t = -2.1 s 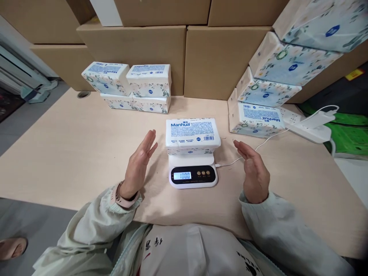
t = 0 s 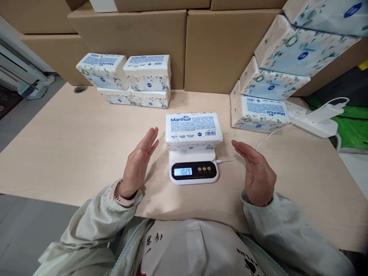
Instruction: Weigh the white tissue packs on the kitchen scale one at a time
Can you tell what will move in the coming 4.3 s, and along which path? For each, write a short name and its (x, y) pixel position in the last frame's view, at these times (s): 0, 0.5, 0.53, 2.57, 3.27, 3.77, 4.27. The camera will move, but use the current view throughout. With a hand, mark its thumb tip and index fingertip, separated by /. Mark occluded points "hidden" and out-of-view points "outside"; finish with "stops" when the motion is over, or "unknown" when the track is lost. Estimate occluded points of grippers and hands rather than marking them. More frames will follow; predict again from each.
white floral tissue pack: (262, 114) (262, 114) (262, 114) (261, 113) (191, 133) stops
right hand: (254, 163)/(240, 146) (253, 162)/(240, 146) (254, 162)/(240, 146) (291, 113)/(284, 106) (232, 153)/(237, 131) (245, 157)/(244, 145) (243, 156)/(239, 151)

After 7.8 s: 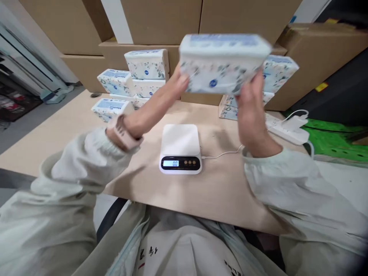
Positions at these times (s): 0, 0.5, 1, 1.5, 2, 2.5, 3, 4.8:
white floral tissue pack: (221, 64) (178, 131) stops
white floral tissue pack: (279, 72) (279, 72) (279, 72) (279, 72) (279, 72) (279, 72) (279, 72) (204, 90)
left hand: (188, 78)/(206, 62) (131, 137)/(140, 133) (106, 135)/(125, 132) (107, 135)/(124, 131) (111, 135)/(130, 132) (117, 135)/(138, 134) (144, 129)/(157, 120) (170, 97)/(183, 87)
right hand: (246, 81)/(249, 50) (217, 156)/(219, 141) (244, 149)/(232, 141) (235, 156)/(237, 150) (236, 154)/(224, 156) (238, 151)/(225, 152) (207, 137)/(202, 130) (228, 109)/(227, 92)

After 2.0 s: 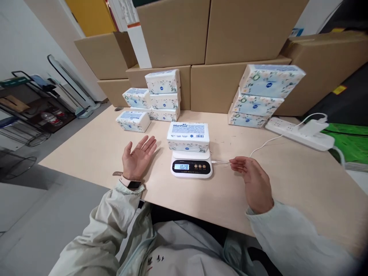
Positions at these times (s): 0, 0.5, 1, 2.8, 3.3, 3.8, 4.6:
white floral tissue pack: (271, 81) (271, 81) (271, 81) (212, 99) (191, 130) stops
left hand: (132, 139)/(147, 137) (137, 139)/(154, 139) (159, 134)/(171, 127) (182, 105)/(193, 97) (161, 143)/(166, 129) (156, 140)/(167, 130) (154, 140)/(167, 132)
right hand: (247, 158)/(235, 160) (248, 155)/(236, 156) (216, 140)/(212, 135) (235, 114)/(234, 100) (221, 150)/(219, 136) (232, 150)/(228, 139) (230, 151)/(226, 139)

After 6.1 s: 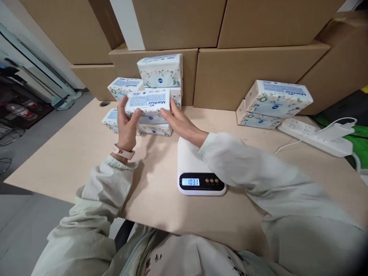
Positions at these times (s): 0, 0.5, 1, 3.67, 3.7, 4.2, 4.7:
white floral tissue pack: (148, 105) (152, 113) stops
white floral tissue pack: (278, 99) (278, 99) (277, 92) (202, 143) (202, 143) (179, 106) (140, 85)
left hand: (141, 110)/(129, 93) (225, 84)/(232, 79) (261, 78)/(274, 89) (169, 160)/(169, 144) (170, 160)/(170, 144) (162, 146)/(150, 113) (127, 102)/(123, 88)
right hand: (156, 105)/(166, 92) (346, 91)/(327, 85) (316, 94)/(305, 81) (248, 170)/(242, 146) (247, 168)/(240, 145) (204, 145)/(200, 106) (160, 93)/(161, 78)

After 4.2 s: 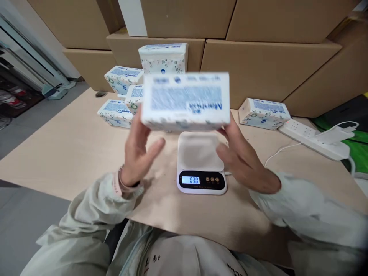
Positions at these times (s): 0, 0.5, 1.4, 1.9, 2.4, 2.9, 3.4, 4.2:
white floral tissue pack: (186, 101) (142, 77) stops
white floral tissue pack: (264, 113) (264, 113) (265, 112) (240, 106) (203, 144) stops
left hand: (166, 144)/(154, 108) (128, 95)/(123, 79) (262, 85)/(254, 98) (226, 114)/(231, 107) (165, 149)/(172, 138) (153, 151)/(162, 141) (153, 148)/(162, 139) (156, 149)/(164, 142)
right hand: (211, 145)/(209, 103) (164, 86)/(164, 71) (292, 100)/(278, 105) (282, 108)/(260, 100) (239, 162)/(234, 144) (286, 169)/(271, 164) (292, 167)/(273, 161) (262, 161)/(251, 159)

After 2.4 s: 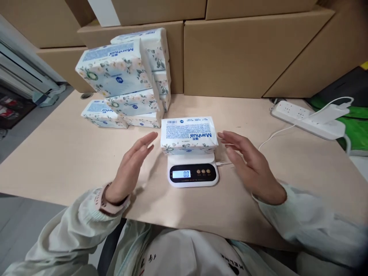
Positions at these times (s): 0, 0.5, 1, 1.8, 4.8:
left hand: (145, 144)/(156, 132) (133, 148)/(144, 136) (133, 145)/(144, 134) (139, 145)/(149, 137) (154, 148)/(150, 122)
right hand: (225, 151)/(221, 133) (274, 153)/(260, 150) (280, 151)/(262, 147) (249, 148)/(240, 147) (235, 157)/(236, 129)

